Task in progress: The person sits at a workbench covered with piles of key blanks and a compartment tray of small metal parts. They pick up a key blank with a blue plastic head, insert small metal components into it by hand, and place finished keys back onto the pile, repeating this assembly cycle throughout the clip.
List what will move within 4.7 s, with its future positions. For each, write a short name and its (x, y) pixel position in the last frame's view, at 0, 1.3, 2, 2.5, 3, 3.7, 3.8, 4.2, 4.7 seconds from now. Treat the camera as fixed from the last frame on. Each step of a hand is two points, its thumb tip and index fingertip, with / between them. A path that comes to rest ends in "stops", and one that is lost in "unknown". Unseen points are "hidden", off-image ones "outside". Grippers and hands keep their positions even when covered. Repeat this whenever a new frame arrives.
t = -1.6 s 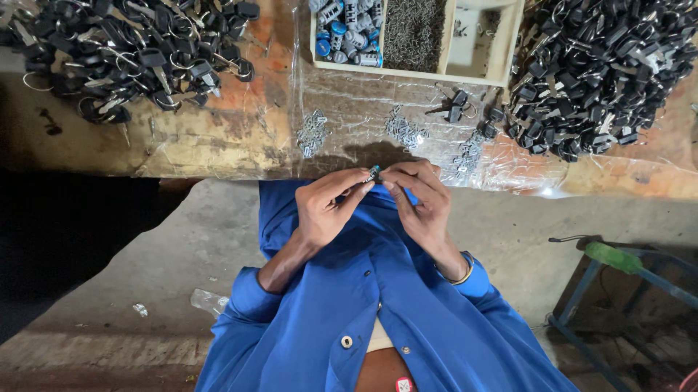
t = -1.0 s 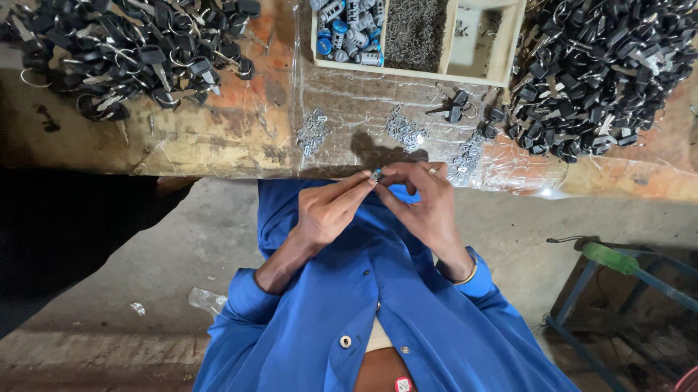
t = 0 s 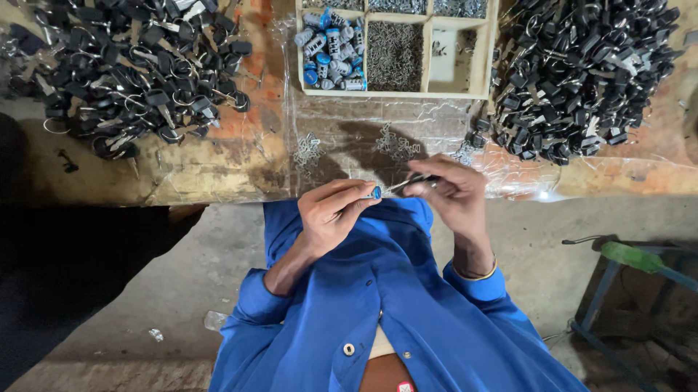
black-headed keys on a ring: (478, 132) (478, 132) (486, 133) (447, 128) (433, 125) stops
blue-capped lock cylinder: hidden hidden hidden hidden hidden (298, 33) (318, 34) (382, 35) (376, 41)
left hand: (371, 198)/(370, 185) (383, 196)/(378, 186) (386, 193)/(381, 184) (384, 195)/(379, 186) (312, 101)/(302, 74) (295, 44)/(296, 22) (308, 45)/(310, 23) (371, 49)/(375, 25) (370, 59)/(369, 34)
right hand: (414, 188)/(417, 166) (553, 19)/(551, 15) (506, 134)/(510, 135) (450, 135)/(463, 119) (411, 90)/(409, 76) (396, 61)/(397, 48) (395, 59)/(402, 47) (403, 43)/(412, 30) (401, 37)/(403, 19)

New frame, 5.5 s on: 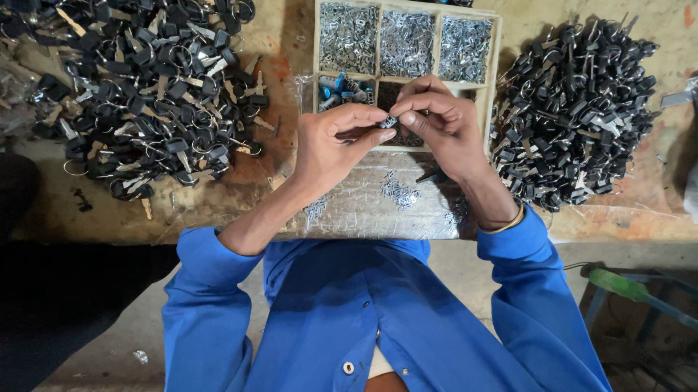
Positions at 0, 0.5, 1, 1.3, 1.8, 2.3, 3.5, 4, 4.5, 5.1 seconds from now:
right hand: (400, 118)/(393, 111) (407, 117)/(410, 106) (409, 108)/(412, 101) (400, 119)/(400, 107) (400, 121)/(409, 110) (392, 121)/(391, 118) (411, 121)/(412, 110) (409, 114)/(411, 108) (399, 124)/(394, 115) (411, 121)/(408, 108)

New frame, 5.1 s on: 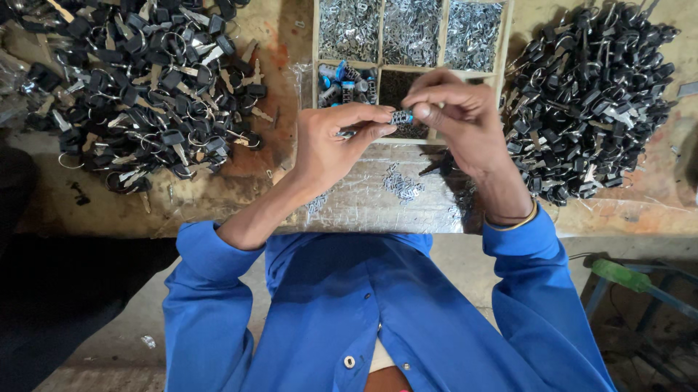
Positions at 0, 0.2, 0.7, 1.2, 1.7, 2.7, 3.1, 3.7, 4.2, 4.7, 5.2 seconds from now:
blue-capped lock cylinder: (400, 117) (397, 119) (399, 113) (400, 112) (398, 116) (397, 118) (363, 168) (357, 235) (357, 233) (323, 230) (357, 233)
left hand: (384, 124)/(387, 111) (385, 125)/(386, 113) (384, 123)/(383, 110) (385, 123)/(384, 110) (383, 123)/(385, 110) (386, 126)/(382, 114) (353, 180)/(347, 167) (352, 245)/(347, 232) (352, 243)/(346, 234) (322, 242)/(313, 232) (353, 244)/(347, 234)
right hand: (415, 114)/(413, 100) (407, 120)/(399, 108) (414, 113)/(412, 99) (419, 101)/(424, 91) (411, 114)/(405, 103) (449, 177)/(453, 168) (390, 217)/(405, 210) (390, 250)/(388, 242) (367, 239)/(372, 232) (337, 232)/(332, 208) (384, 240)/(381, 229)

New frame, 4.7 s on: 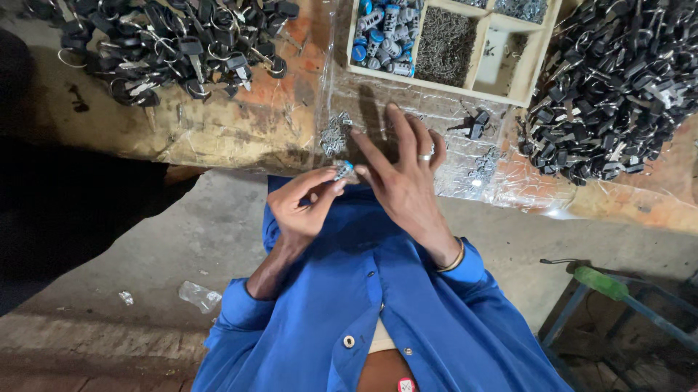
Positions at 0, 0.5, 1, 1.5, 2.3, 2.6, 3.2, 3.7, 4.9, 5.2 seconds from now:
blue-capped lock cylinder: (342, 171) (378, 179) (384, 179) (384, 178) (391, 181) stops
left hand: (339, 183)/(332, 171) (372, 190)/(366, 179) (380, 191)/(374, 179) (378, 191)/(373, 179) (385, 191)/(380, 180) stops
right hand: (359, 171)/(359, 143) (405, 189)/(404, 175) (398, 184)/(410, 176) (406, 176)/(411, 157) (421, 186)/(421, 175) (469, 172)/(481, 158) (442, 199)/(449, 188) (406, 194)/(409, 187) (403, 193)/(406, 187) (398, 194)/(405, 188)

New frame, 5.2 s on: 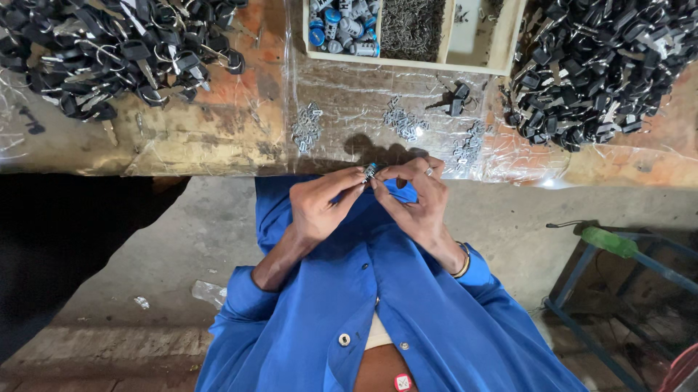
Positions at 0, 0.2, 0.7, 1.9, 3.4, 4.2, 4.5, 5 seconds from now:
black-headed keys on a ring: (455, 99) (455, 99) (455, 99) (455, 99) (455, 99) (419, 174) (413, 181) (412, 192)
blue-capped lock cylinder: (369, 172) (376, 175) (377, 173) (381, 174) (387, 201) (376, 181) (377, 185) (374, 191)
left hand: (361, 185)/(359, 175) (369, 187)/(366, 177) (372, 185)/(365, 174) (374, 186)/(370, 176) (383, 209)/(385, 195) (373, 185)/(371, 174) (374, 193)/(372, 178) (363, 196)/(364, 183)
right hand: (375, 185)/(382, 178) (399, 183)/(401, 168) (416, 192)/(416, 182) (423, 180)/(429, 162) (407, 179)/(412, 164) (411, 184)/(412, 167) (400, 190)/(403, 174) (425, 205)/(408, 206)

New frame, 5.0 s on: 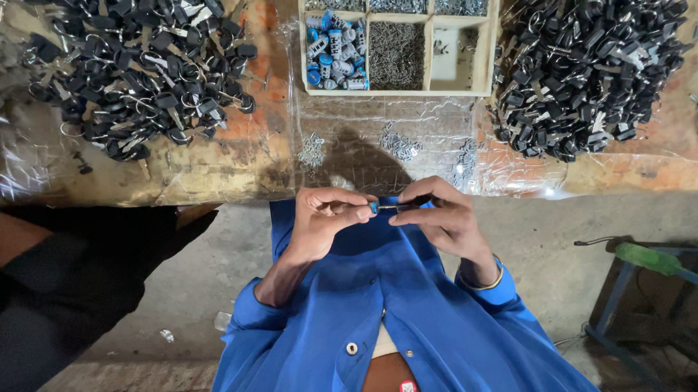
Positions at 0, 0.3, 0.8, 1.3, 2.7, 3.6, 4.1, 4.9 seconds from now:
black-headed keys on a ring: (408, 206) (438, 180) (398, 195) (401, 204) hidden hidden hidden hidden
left hand: (362, 212)/(362, 200) (357, 214)/(355, 202) (370, 215)/(351, 210) (357, 209)/(324, 207) (373, 229)/(347, 223) (360, 99)/(356, 76) (354, 47)/(355, 20) (371, 48)/(369, 27)
right hand: (418, 217)/(400, 218) (432, 202)/(422, 188) (383, 221)/(379, 202) (398, 210)/(398, 200) outside (494, 105)/(501, 78) (527, 86)/(534, 88) (437, 99)/(440, 87)

